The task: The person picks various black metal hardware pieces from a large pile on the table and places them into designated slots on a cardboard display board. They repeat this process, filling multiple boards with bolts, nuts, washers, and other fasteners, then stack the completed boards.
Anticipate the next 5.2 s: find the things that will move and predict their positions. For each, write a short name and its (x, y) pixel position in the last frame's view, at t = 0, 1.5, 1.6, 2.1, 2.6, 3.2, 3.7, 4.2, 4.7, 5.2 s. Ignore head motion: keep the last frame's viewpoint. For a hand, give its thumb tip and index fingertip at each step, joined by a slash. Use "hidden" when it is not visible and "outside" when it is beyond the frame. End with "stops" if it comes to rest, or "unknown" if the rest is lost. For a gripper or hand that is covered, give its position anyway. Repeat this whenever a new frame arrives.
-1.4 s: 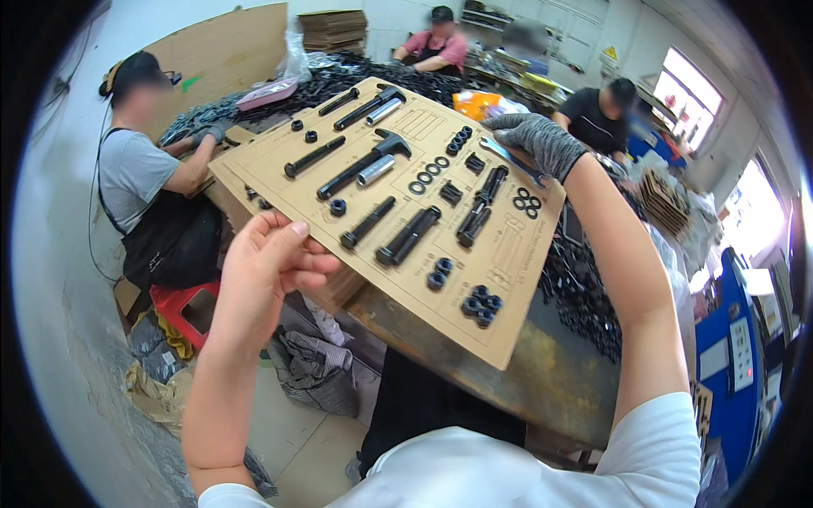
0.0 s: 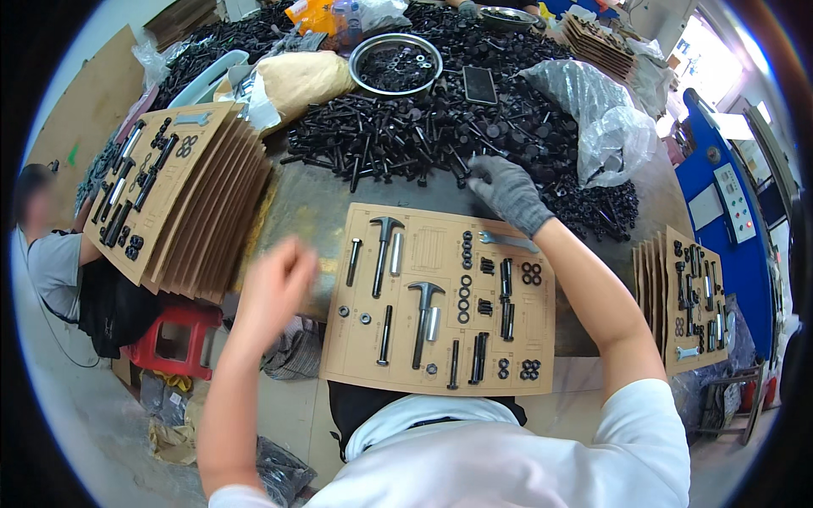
bunch of black bolts: hidden (307, 194) (304, 191) (420, 237) (417, 243) stops
black bolt: hidden hidden (393, 168) (395, 169) (427, 240) (431, 248) stops
black round-head knob bolt: hidden hidden hidden hidden hidden hidden hidden hidden (555, 307) (538, 323)
black round-head knob bolt: hidden hidden hidden hidden hidden hidden hidden hidden (499, 121) (533, 310)
left hand: (314, 265)/(315, 270) (314, 209)/(313, 202) (313, 207)/(313, 201) (417, 274)/(424, 265) (421, 274)/(425, 266) (419, 272)/(425, 190) (417, 274)/(428, 198) (450, 155)/(462, 146) (484, 123)/(487, 108) (517, 297)/(528, 290)
right hand: (467, 182)/(469, 167) (413, 193)/(409, 178) (407, 185)/(408, 168) (403, 184)/(399, 162) (414, 217)/(428, 211) (435, 222)/(441, 222) (432, 228)/(437, 226) (503, 158)/(509, 146) (537, 338)/(550, 323) (526, 348)/(529, 336)

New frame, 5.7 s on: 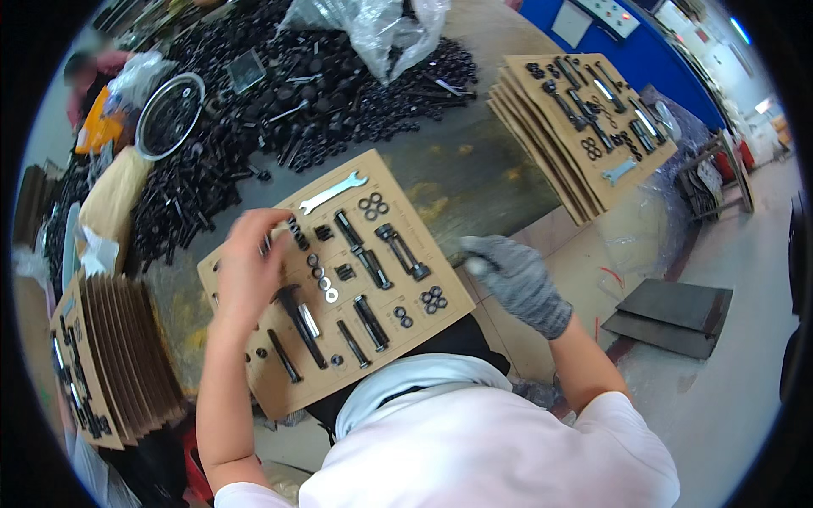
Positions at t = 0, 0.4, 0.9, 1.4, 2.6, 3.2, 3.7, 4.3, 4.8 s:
cardboard hardware board: (330, 284) (328, 285) (335, 273) (431, 161) (604, 128) (600, 117) stops
cardboard hardware board: (79, 368) (79, 368) (79, 368) (79, 368) (79, 368) (79, 368) (79, 368) (92, 351) (82, 338)
left hand: (280, 237)/(281, 217) (198, 261)/(201, 248) (209, 236)/(217, 241) (255, 93)/(266, 103) (516, 53)/(510, 59) (425, 28)/(421, 22) (110, 464)/(106, 460) (98, 429)/(102, 423) (92, 458)/(94, 444)
right hand: (472, 268)/(467, 250) (437, 354)/(421, 326) (429, 327)/(421, 292) (592, 211)/(567, 179) (678, 171)/(672, 166) (687, 161)/(684, 165) (135, 142)/(141, 143) (80, 251)/(82, 248) (71, 217)/(67, 220)

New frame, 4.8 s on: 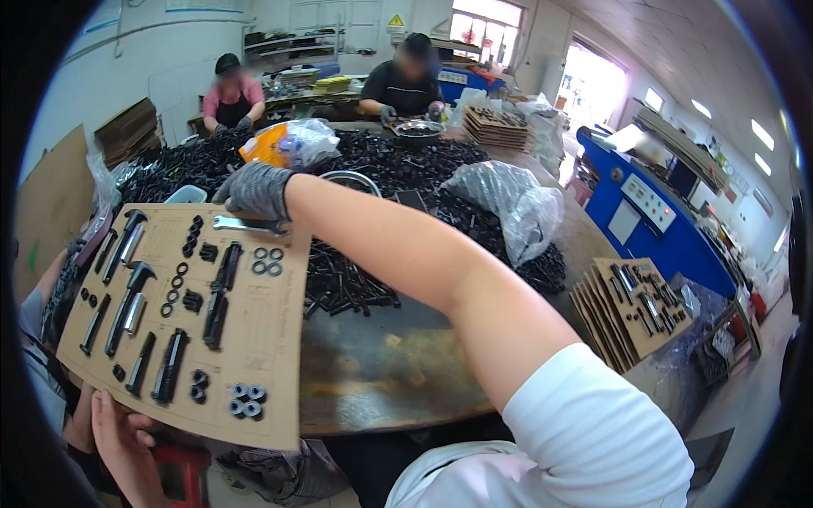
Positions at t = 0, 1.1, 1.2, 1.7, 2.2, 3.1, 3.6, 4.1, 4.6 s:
cardboard hardware board: (184, 305) (435, 390) stops
bunch of black bolts: hidden hidden hidden hidden (365, 314) (403, 338) (399, 346) (412, 349) (412, 352)
left hand: (101, 390)/(113, 384) (423, 471)/(436, 480) (413, 472)/(418, 482) (359, 308)/(365, 300) (357, 315)/(359, 310) (409, 366)/(414, 359) (410, 371)/(413, 367) (412, 369)/(407, 333) (410, 372)/(408, 330)
right hand: (234, 209)/(222, 207) (449, 317)/(441, 314) (443, 310)/(438, 304) (401, 296)/(394, 286) (415, 269)/(417, 264) (430, 351)/(435, 345) (428, 337)/(415, 334) (424, 340)/(396, 326) (421, 345)/(396, 325)

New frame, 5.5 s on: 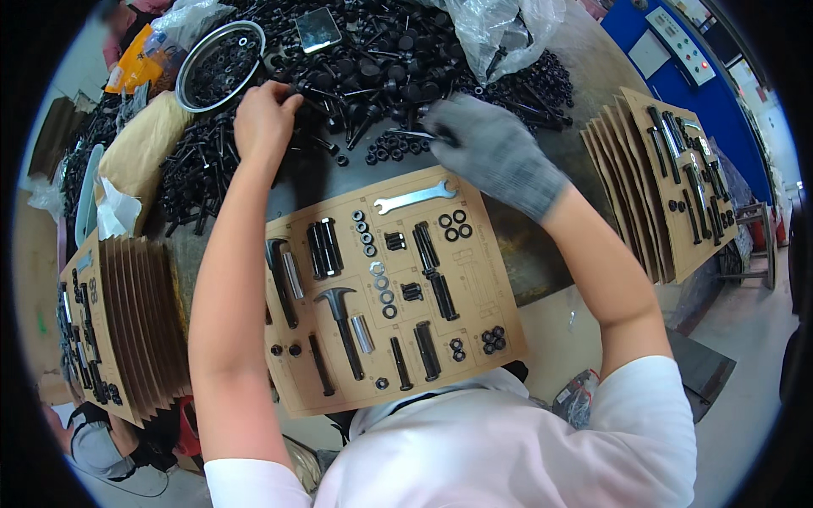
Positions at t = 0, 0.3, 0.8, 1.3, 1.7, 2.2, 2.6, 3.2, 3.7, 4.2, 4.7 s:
cardboard hardware board: (385, 292) (385, 292) (385, 292) (385, 292) (385, 292) (385, 292) (385, 292) (379, 282) (381, 272) (495, 194) (651, 151)
black round-head knob bolt: (419, 135) (501, 263) (480, 286) (485, 293) stops
black round-head knob bolt: (302, 99) (462, 265) (473, 271) (476, 277) stops
left hand: (302, 100)/(290, 95) (446, 249)/(449, 228) (459, 259)/(458, 242) (445, 228)/(442, 219) (398, 200)/(393, 189) (391, 198)/(389, 189) (265, 300)/(280, 300) (383, 388)/(389, 374) (339, 383)/(346, 371) (321, 222)/(331, 193) (578, 30)/(580, 32)
right hand: (440, 149)/(438, 132) (502, 292)/(516, 271) (492, 318)/(491, 297) (466, 227)/(467, 214) (485, 198)/(481, 187) (538, 271)/(535, 259) (553, 293)/(548, 276) (374, 175)/(361, 169) (430, 162)/(417, 156) (606, 131)/(590, 122) (729, 217)/(713, 204)

